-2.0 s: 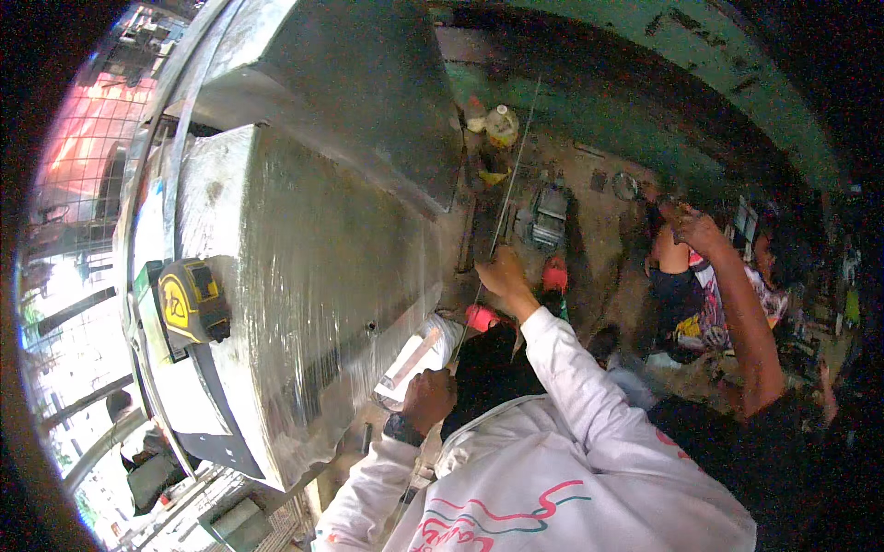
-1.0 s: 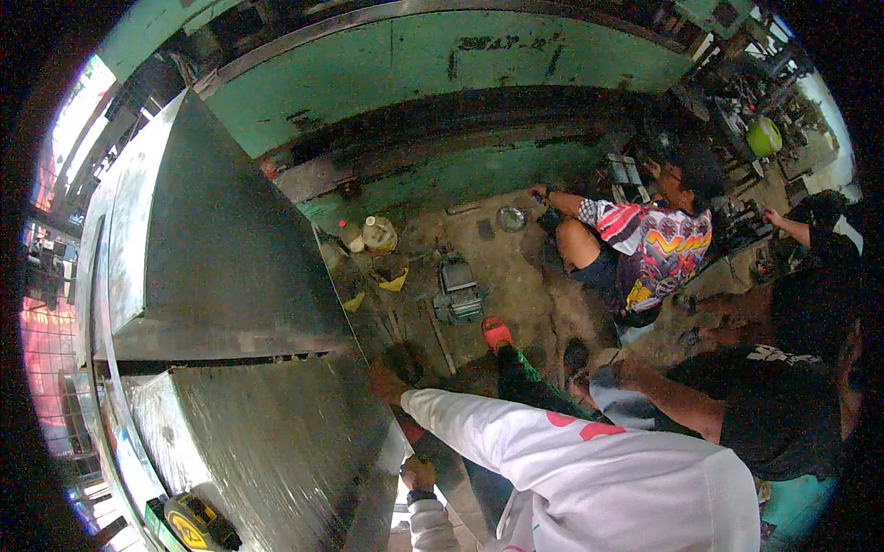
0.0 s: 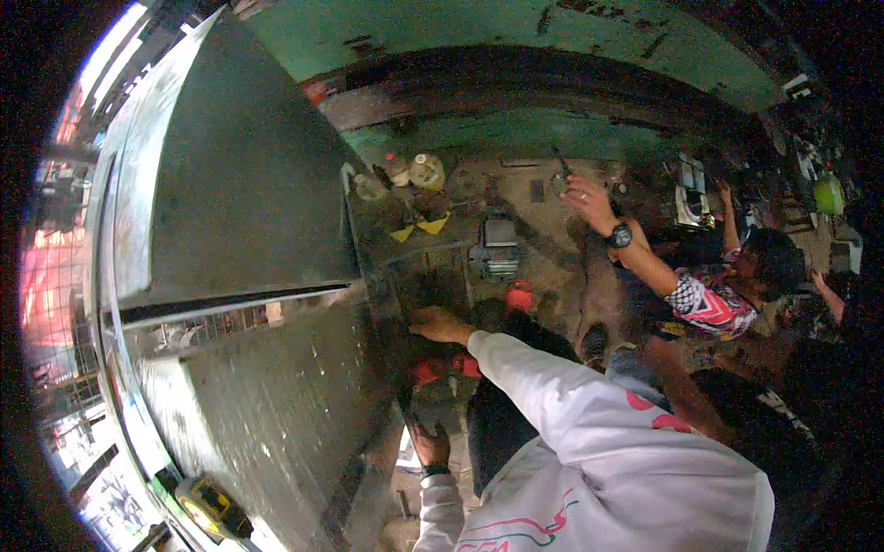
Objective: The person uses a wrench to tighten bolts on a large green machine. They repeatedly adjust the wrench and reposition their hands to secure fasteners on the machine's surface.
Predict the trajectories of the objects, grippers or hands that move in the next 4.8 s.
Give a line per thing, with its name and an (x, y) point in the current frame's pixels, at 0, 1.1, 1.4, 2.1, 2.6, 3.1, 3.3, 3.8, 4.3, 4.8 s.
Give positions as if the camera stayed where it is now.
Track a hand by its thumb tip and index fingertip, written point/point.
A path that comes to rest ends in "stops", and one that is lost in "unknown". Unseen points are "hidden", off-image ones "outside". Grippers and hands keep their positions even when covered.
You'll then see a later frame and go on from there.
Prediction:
shiny metal sheet: (380, 310) (370, 244) (341, 259) stops
L-shaped hex wrench: (519, 164) (519, 164) (519, 164) (519, 164) (538, 170) (518, 153) (508, 144) (471, 116) (423, 69) (430, 54)
left hand: (439, 422)/(414, 411) (426, 281)/(417, 272) (472, 233)/(465, 220) (547, 163)/(537, 158) (496, 183)/(495, 176) (506, 182)/(503, 178) (509, 174)/(508, 171) (448, 107)/(444, 103) (417, 72)/(408, 60) (412, 59)/(403, 47)
right hand: (411, 328)/(405, 316) (538, 206)/(550, 191) (531, 195)/(542, 181) (563, 138)/(546, 147) (526, 185)/(530, 179) (529, 184)/(523, 171) (516, 179)/(515, 172) (479, 124)/(475, 115) (429, 94)/(427, 86) (432, 78)/(427, 76)

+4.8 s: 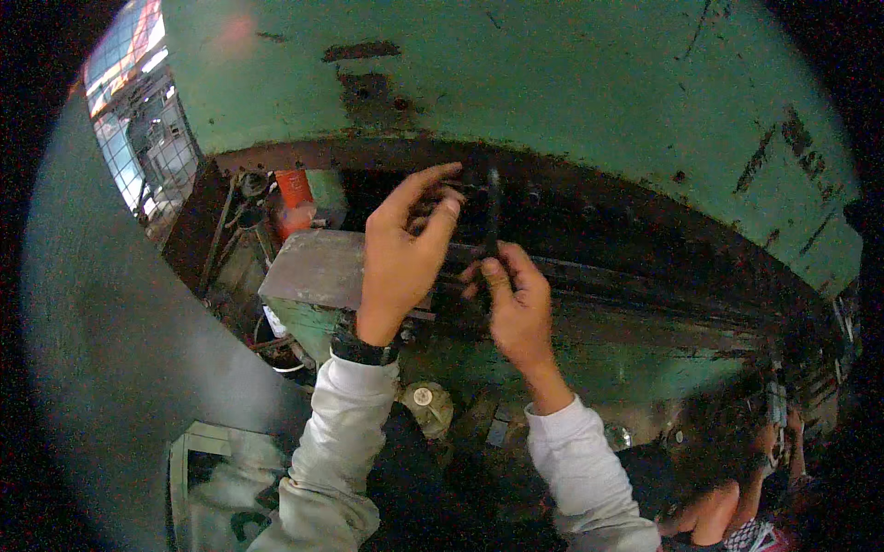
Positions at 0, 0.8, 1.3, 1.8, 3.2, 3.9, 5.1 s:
L-shaped hex wrench: (493, 218) (539, 388) (546, 425) hidden hidden hidden hidden
small dark metal block: (499, 431) (501, 416) (489, 422) (561, 382) (406, 193) (343, 194) (446, 185)
left hand: (468, 207)/(458, 174) (516, 431)/(495, 422) (501, 425)/(490, 425) (562, 408)/(550, 384) (386, 194)/(385, 190) (330, 193)/(334, 186) (465, 176)/(458, 164)
right hand: (487, 266)/(478, 259) (604, 424)/(603, 421) (567, 422)/(566, 416) (592, 395)/(586, 384) (531, 302)/(536, 293) (522, 323)/(534, 311) (509, 320)/(530, 299)

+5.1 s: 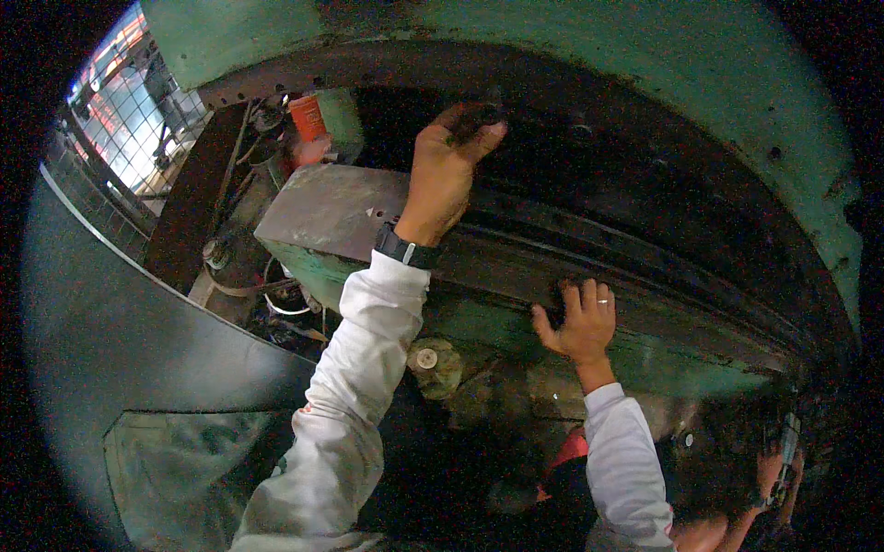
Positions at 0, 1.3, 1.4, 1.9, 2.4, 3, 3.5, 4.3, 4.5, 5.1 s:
small dark metal block: (472, 135) (491, 153) (492, 154) (502, 150) (494, 155) (491, 149) (497, 154) (495, 163) stops
left hand: (505, 125)/(497, 108) (528, 135)/(512, 117) (530, 137)/(512, 116) (542, 144)/(518, 121) (542, 143)/(516, 119) (544, 144)/(519, 123) (549, 150)/(536, 131) (544, 156)/(531, 132) stops

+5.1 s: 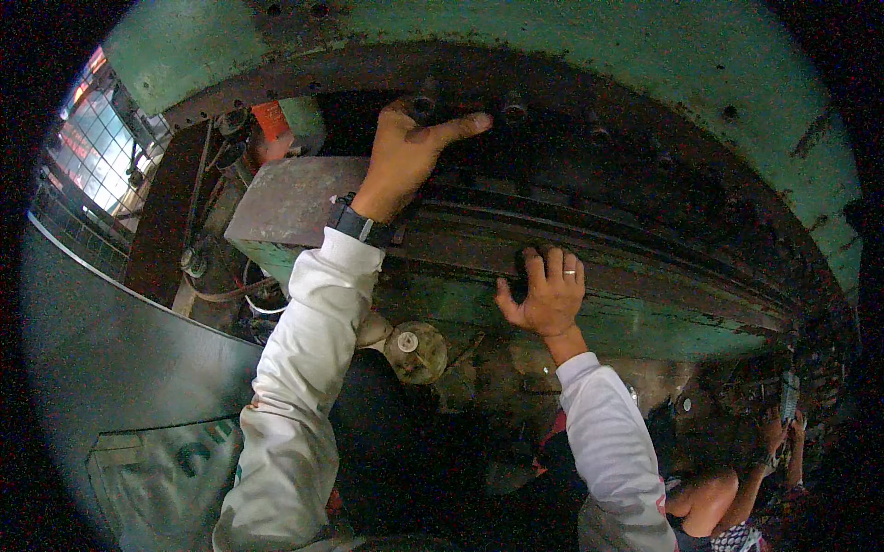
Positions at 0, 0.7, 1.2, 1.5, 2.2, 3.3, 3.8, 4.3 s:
L-shaped hex wrench: (537, 392) (537, 392) (537, 392) (537, 392) (537, 392) (537, 392) (539, 381) (540, 373)
small dark metal block: (434, 138) (398, 112) (373, 95) stops
dark socket-head bolt: (421, 106) (421, 106) (422, 113) (409, 116) hidden hidden hidden (386, 51)
left hand: (486, 126)/(473, 102) (479, 134)/(459, 111) (415, 208)/(404, 190) (426, 221)/(413, 203) (423, 216)/(418, 202) (406, 175)/(389, 158) (354, 168)/(355, 145) (357, 168)/(359, 149)
right hand: (501, 279)/(528, 252) (503, 279)/(528, 257) (440, 128)/(466, 110) (425, 102)/(473, 119) (411, 118)/(449, 117) (410, 18)/(441, 25) (319, 287)/(343, 264) (533, 391)/(540, 387)

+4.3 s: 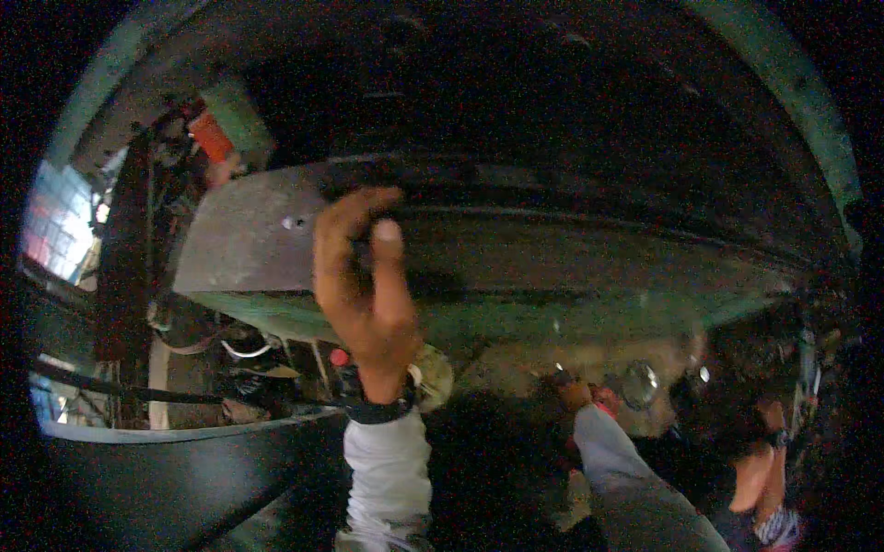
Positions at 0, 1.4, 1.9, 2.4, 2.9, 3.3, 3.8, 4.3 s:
L-shaped hex wrench: (555, 377) (447, 78) (374, 39) (421, 93) (537, 105) (543, 138) (515, 148) (468, 171)
dark socket-head bolt: (401, 33) (401, 33) (401, 33) (401, 33) (461, 75) (466, 76) (441, 96) (469, 117)
left hand: (380, 227)/(379, 199) (463, 130)/(419, 92) (463, 129)/(436, 103) (449, 116)/(433, 87) (439, 114)/(412, 78) (515, 130)/(427, 55) (486, 152)/(402, 64) (506, 195)/(413, 61)
right hand: (550, 395)/(556, 390) (569, 115)/(543, 74) (530, 98)/(473, 54) (552, 129)/(524, 86) (582, 135)/(632, 120) (564, 165)/(598, 173) (531, 205)/(576, 240) (544, 261)/(565, 293)

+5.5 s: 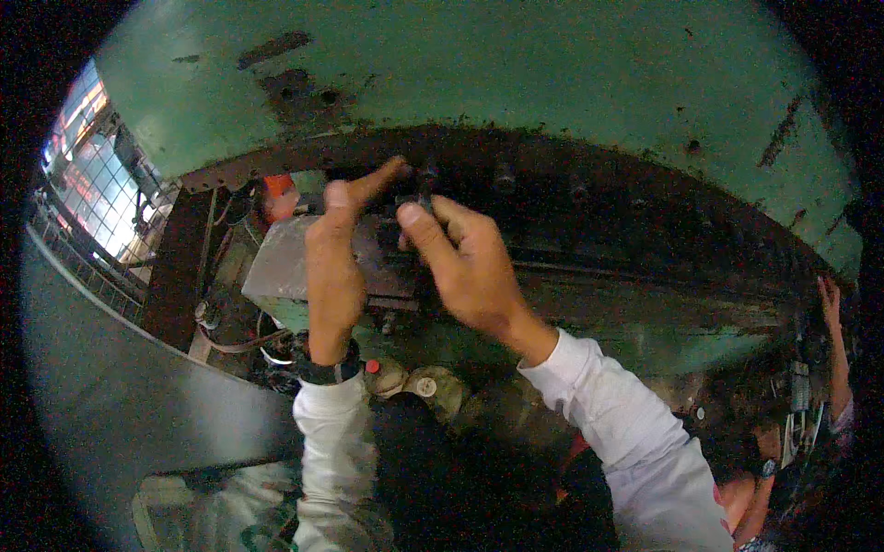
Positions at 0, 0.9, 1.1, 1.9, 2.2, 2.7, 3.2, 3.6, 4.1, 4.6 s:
left hand: (363, 194)/(385, 171) (355, 247)/(355, 246) (372, 250)/(372, 252) (348, 247)/(366, 250) (349, 248)/(365, 251) (344, 245)/(362, 248) (348, 243)/(361, 246) (431, 213)/(408, 196) (446, 201)/(421, 190) (459, 215)/(420, 170)
right hand: (406, 220)/(413, 245) (346, 464)/(356, 435) (470, 462)/(483, 449) (490, 488)/(495, 485) (494, 488)/(495, 483) (489, 489)/(490, 482) (489, 491)/(489, 481) (499, 484)/(499, 478) (503, 492)/(504, 479) (498, 483)/(498, 475)

